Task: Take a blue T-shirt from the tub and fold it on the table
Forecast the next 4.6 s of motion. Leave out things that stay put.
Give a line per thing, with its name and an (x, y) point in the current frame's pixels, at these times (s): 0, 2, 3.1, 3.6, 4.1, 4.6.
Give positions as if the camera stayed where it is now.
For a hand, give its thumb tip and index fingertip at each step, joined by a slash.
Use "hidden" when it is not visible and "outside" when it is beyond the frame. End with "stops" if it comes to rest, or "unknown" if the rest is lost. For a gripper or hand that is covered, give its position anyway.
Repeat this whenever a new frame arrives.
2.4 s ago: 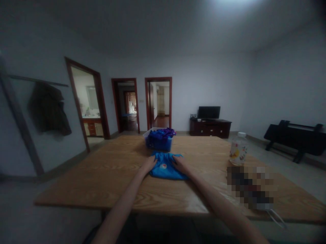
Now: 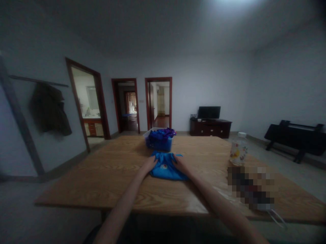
left hand: (158, 159)/(158, 161) (158, 157)/(156, 159) (158, 155)/(156, 155) (169, 165)/(167, 165) (166, 162)/(164, 161) (154, 159)/(153, 159)

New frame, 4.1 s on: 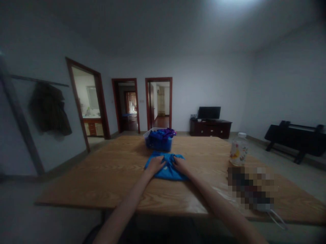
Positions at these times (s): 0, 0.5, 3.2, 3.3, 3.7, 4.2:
left hand: (165, 162)/(164, 161) (154, 159)/(153, 159) (156, 159)/(156, 160) (156, 159)/(156, 160) (157, 157)/(157, 158) (170, 165)/(169, 163)
right hand: (173, 162)/(173, 162) (173, 162)/(173, 161) (165, 169)/(165, 169) unknown

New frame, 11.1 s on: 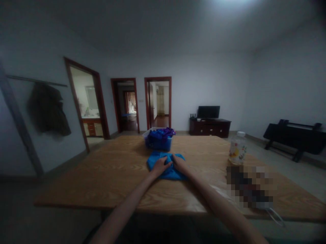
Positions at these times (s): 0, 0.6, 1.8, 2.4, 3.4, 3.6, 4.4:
left hand: (171, 162)/(167, 164) (162, 156)/(160, 159) (162, 158)/(160, 159) (171, 164)/(167, 164) (161, 162)/(161, 161) stops
right hand: (173, 162)/(171, 158) (173, 161)/(171, 158) (172, 161)/(171, 158) (173, 162)/(171, 158) (167, 166)/(165, 164) (169, 162)/(169, 161) (167, 165)/(166, 164)

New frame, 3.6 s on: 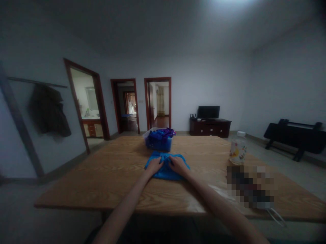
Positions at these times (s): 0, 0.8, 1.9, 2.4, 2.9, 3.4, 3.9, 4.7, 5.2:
left hand: (163, 161)/(162, 161) (162, 162)/(161, 161) (164, 161)/(162, 162) (165, 159)/(162, 160) (168, 160)/(164, 160) (160, 157)/(157, 158) (167, 161)/(164, 161) (171, 165)/(169, 165) (162, 160)/(160, 162)

